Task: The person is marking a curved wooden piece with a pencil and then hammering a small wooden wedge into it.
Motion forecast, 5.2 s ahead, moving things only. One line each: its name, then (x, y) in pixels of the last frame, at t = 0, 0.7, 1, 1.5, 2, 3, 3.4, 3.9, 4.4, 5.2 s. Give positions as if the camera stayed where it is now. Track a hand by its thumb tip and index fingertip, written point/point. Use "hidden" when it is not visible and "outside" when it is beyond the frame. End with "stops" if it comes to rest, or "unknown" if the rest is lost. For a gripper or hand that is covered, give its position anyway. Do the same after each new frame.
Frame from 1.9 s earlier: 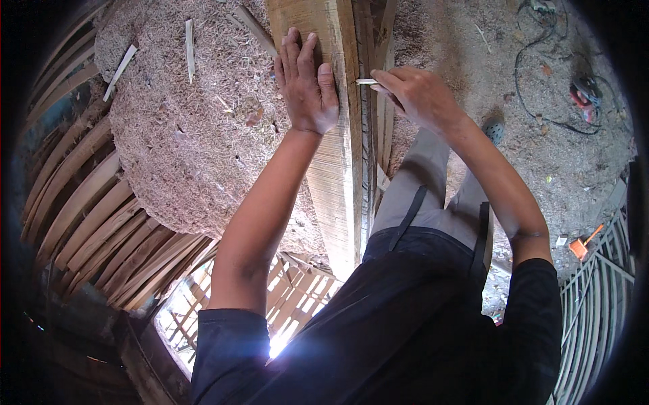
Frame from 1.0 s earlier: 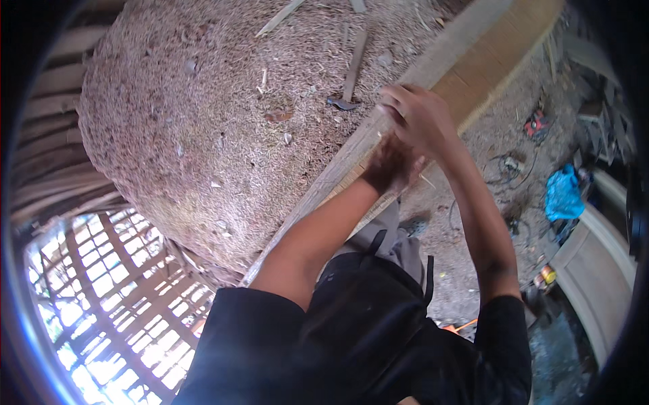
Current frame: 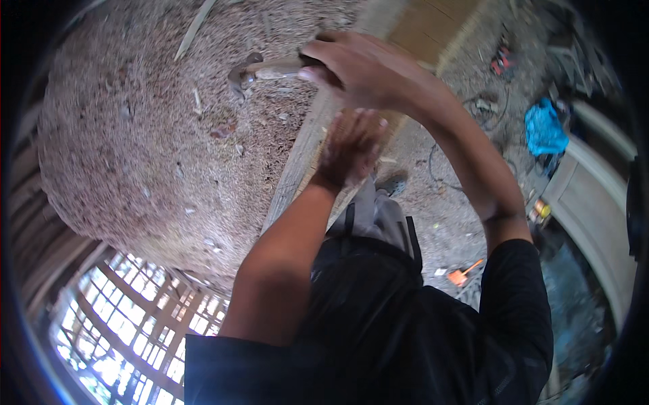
claw hammer with wooden handle: (279, 69) (399, 154) (401, 159) (407, 194) (392, 205) (410, 213) (407, 218) (429, 228) (425, 225) (436, 223)
small pale wooden wedge: (345, 137) (367, 145) (376, 154) (382, 158) (382, 157) (387, 163) stops
left hand: (375, 148)/(379, 125) (363, 141)/(372, 117) (371, 164)/(390, 151) (374, 158)/(378, 155) (371, 154)/(376, 152) (370, 137)/(375, 105) stops
right hand: (319, 79)/(324, 68) (387, 153)/(389, 152) (383, 157)/(389, 154) (414, 188)/(401, 183) (397, 203)/(382, 199) (418, 210)/(400, 208) (419, 216)/(404, 214) (428, 219)/(415, 215) (430, 219)/(417, 213) (443, 220)/(427, 220)

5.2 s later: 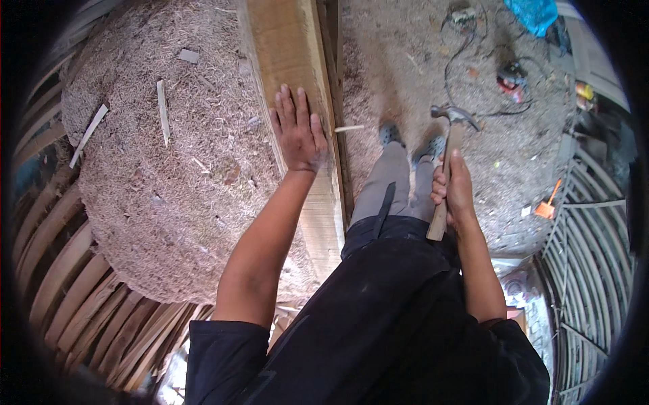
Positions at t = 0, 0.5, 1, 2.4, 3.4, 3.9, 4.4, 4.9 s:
claw hammer with wooden handle: (451, 160) (431, 159) (441, 170) (464, 167) (424, 178) (396, 177) (462, 168) (426, 175)
left hand: (315, 116)/(298, 88) (327, 121)/(308, 94) (326, 117)/(304, 89) unknown
right hand: (457, 153)/(442, 161) (439, 146)/(427, 159) (448, 158)/(436, 166) (474, 154)/(458, 159) (447, 161)/(434, 168) (458, 166)/(441, 174) (444, 151)/(431, 159) (454, 164)/(443, 172)

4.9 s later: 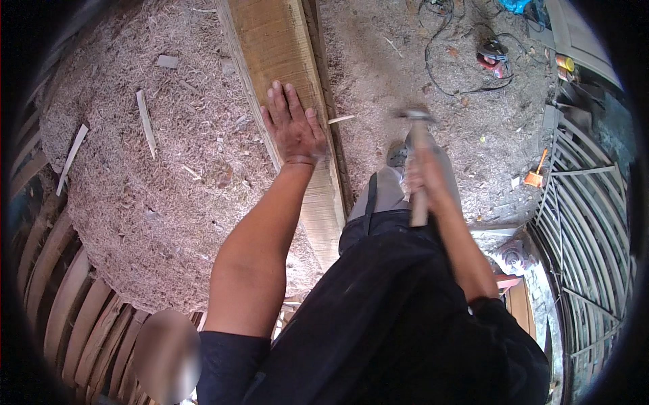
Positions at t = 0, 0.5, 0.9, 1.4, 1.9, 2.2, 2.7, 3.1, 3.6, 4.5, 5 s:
claw hammer with wooden handle: (420, 157) (386, 158) (417, 158) (384, 159) (455, 150) (455, 149) (424, 160) (443, 154) (442, 161) (446, 162) (389, 161)
right hand: (445, 144)/(436, 153) (430, 141)/(421, 154) (429, 147)/(417, 161) (445, 145)/(433, 158) (403, 147)/(396, 161) (438, 138)/(424, 152) (428, 139)/(416, 153) (439, 143)/(427, 157) (433, 141)/(421, 159) (421, 143)/(408, 158) (407, 143)/(394, 159)

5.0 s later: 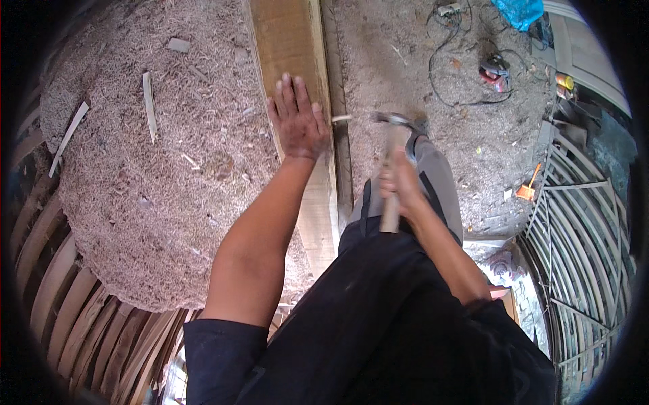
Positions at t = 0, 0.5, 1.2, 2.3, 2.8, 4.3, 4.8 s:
claw hammer with wooden handle: (394, 163) (428, 147) (456, 157) (439, 168) (372, 173) (498, 148) (478, 128)
left hand: (318, 103)/(297, 76) (321, 107)/(300, 80) (322, 106)/(302, 78) (321, 105)/(301, 77) (317, 103)/(298, 75) (323, 185)/(263, 175) (323, 157)/(257, 154)
right hand: (413, 146)/(399, 162) (432, 132)/(415, 148) (451, 141)/(436, 154) (428, 146)/(417, 163) (403, 146)/(390, 169) (504, 135)/(494, 144) (479, 119)/(473, 126)

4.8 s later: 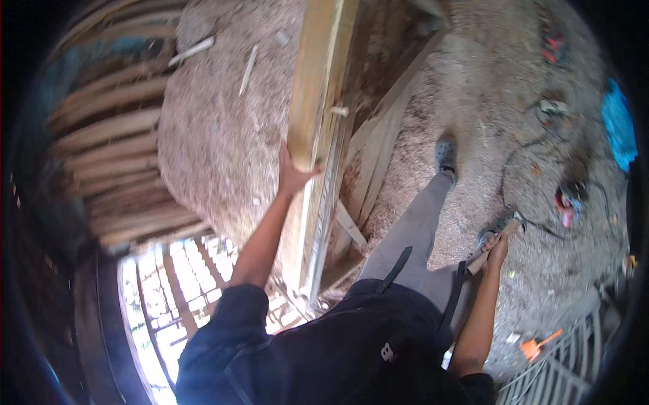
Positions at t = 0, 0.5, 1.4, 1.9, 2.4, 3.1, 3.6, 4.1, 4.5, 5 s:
claw hammer with wooden handle: (499, 239) (518, 299) (565, 126) outside (284, 47) (282, 64) stops
small pale wooden wedge: (339, 110) (339, 110) (339, 110) (339, 110) (339, 110) (339, 110) (334, 108) (286, 96) (274, 97) (274, 98)
long curved wooden plank: (312, 106) (312, 106) (312, 106) (312, 106) (312, 106) (317, 104) (317, 97) (296, 93) (291, 90) (298, 92)
left hand: (321, 169)/(279, 140) (318, 278)/(301, 274) (427, 221)/(419, 220) (415, 216)/(410, 224) (598, 176)/(600, 185) (354, 148)/(298, 137) (332, 158)/(312, 124) (294, 134)/(299, 131) (288, 131)/(274, 134) (321, 108)/(322, 130)
right hand: (509, 232)/(497, 235) (527, 287)/(516, 292) (549, 99)/(556, 116) outside (289, 42)/(284, 41) (370, 14)/(312, 28) outside/(321, 27) (311, 8)/(308, 14) (320, 12)/(301, 18) (296, 24)/(291, 30)

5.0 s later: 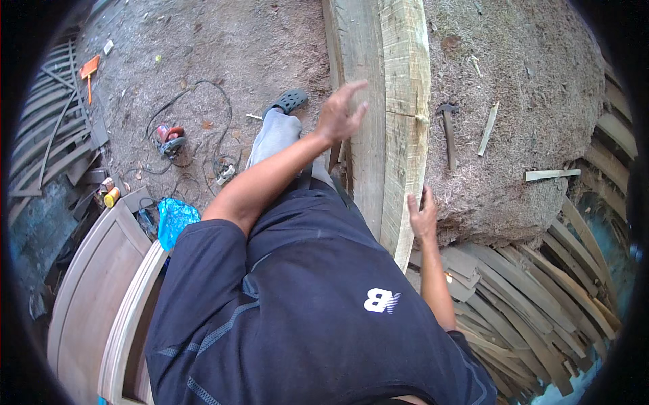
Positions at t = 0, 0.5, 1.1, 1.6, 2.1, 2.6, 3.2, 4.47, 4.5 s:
claw hammer with wooden handle: (449, 133) (449, 133) (448, 128) (451, 138) (476, 155) (460, 156) (540, 212) (504, 201) (453, 158)
left hand: (372, 107)/(367, 82) (424, 154)/(397, 107) (435, 161)/(392, 116) (431, 171)/(392, 128) (427, 172)/(390, 131) stops
right hand: (407, 193)/(422, 181) (398, 186)/(421, 166) (442, 136)/(454, 131) (464, 144)/(467, 142) (467, 162)/(461, 153) (453, 168)/(455, 161) (490, 189)/(483, 180) (450, 167)/(453, 167) (446, 167)/(449, 167)

